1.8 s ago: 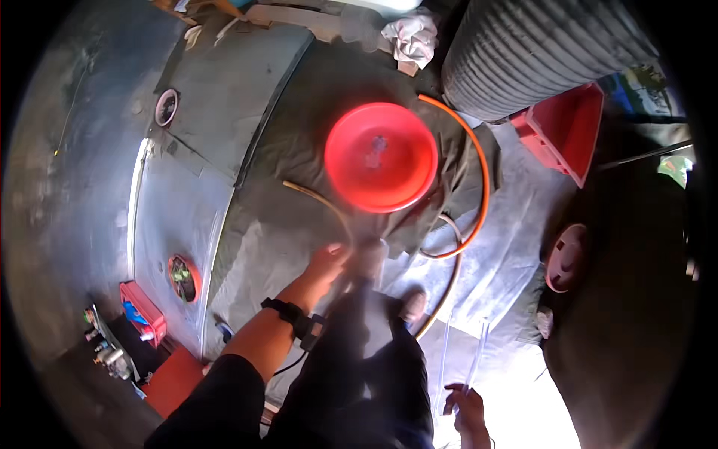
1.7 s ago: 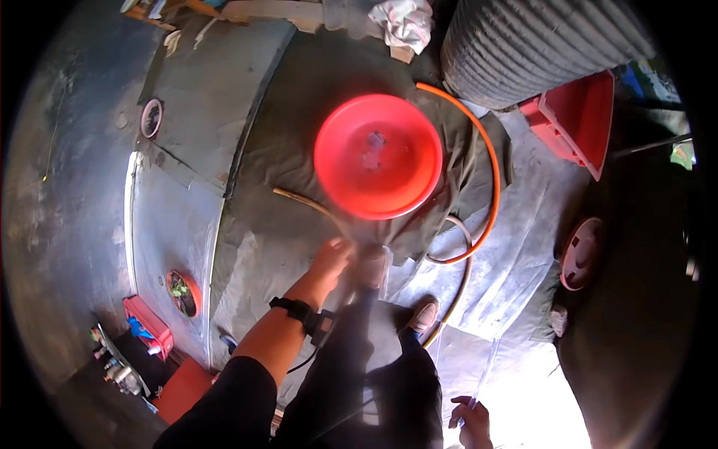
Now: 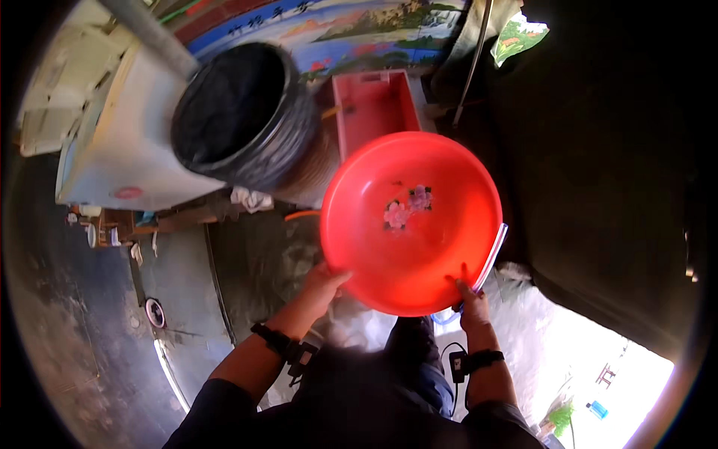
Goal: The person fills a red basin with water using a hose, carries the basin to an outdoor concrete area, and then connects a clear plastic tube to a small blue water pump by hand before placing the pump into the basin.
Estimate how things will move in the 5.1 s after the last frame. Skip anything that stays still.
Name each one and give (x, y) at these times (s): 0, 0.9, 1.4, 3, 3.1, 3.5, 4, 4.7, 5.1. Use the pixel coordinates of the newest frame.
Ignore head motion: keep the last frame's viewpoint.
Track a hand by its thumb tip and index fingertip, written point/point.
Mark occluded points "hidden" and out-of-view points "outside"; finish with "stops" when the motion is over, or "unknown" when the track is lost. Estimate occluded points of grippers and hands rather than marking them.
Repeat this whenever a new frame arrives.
round red plastic basin: (411, 222) (431, 134) (410, 119) (377, 73) (377, 71) (378, 55) (386, 67) (381, 97) (379, 106)
clear plastic tube: (491, 258) (487, 178) (464, 148) (383, 93) (382, 91) (379, 83) (400, 86) (439, 128) (433, 136)
left hand: (349, 271)/(348, 266) (228, 100)/(226, 95) (276, 124)/(280, 114) (265, 129)/(266, 120) (264, 129)/(265, 120) (268, 124)/(270, 116) (269, 122)/(271, 114) (268, 125)/(268, 113) (263, 128)/(262, 124)
right hand: (459, 281)/(458, 272) (461, 202)/(462, 201) (443, 173)/(445, 171) (401, 114)/(409, 91) (401, 112)/(407, 87) (405, 99)/(406, 72) (418, 107)/(423, 82) (415, 147)/(418, 146) (411, 153)/(413, 153)

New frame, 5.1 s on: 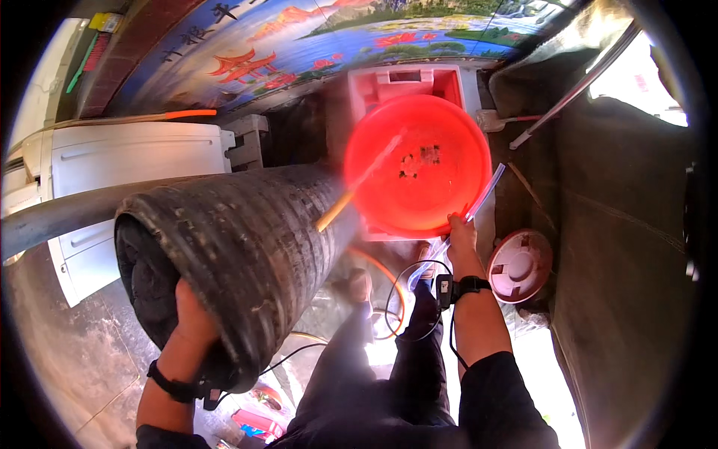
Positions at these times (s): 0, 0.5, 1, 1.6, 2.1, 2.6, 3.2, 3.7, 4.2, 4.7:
round red plastic basin: (417, 165) (410, 155) stops
clear plastic tube: (485, 193) (471, 185) (468, 181) (474, 191) (516, 231) (502, 343) (531, 352) (543, 364) (514, 391) (478, 374)
left hand: (237, 287)/(234, 269) (211, 296)/(216, 279) (204, 318)/(204, 300) (206, 314)/(206, 296) (243, 270)/(243, 247) (244, 247)/(238, 234) (269, 358)/(259, 334) (275, 347)/(261, 322) (278, 346)/(261, 318) (281, 343)/(263, 312)
right hand: (451, 214)/(453, 211) (441, 200)/(445, 199) (440, 196)/(446, 191) (449, 199)/(450, 198) (490, 262)/(488, 256) (476, 371)/(478, 363) (498, 376)/(497, 367) (524, 393)/(525, 383) (491, 414)/(495, 400) (449, 397)/(448, 389)

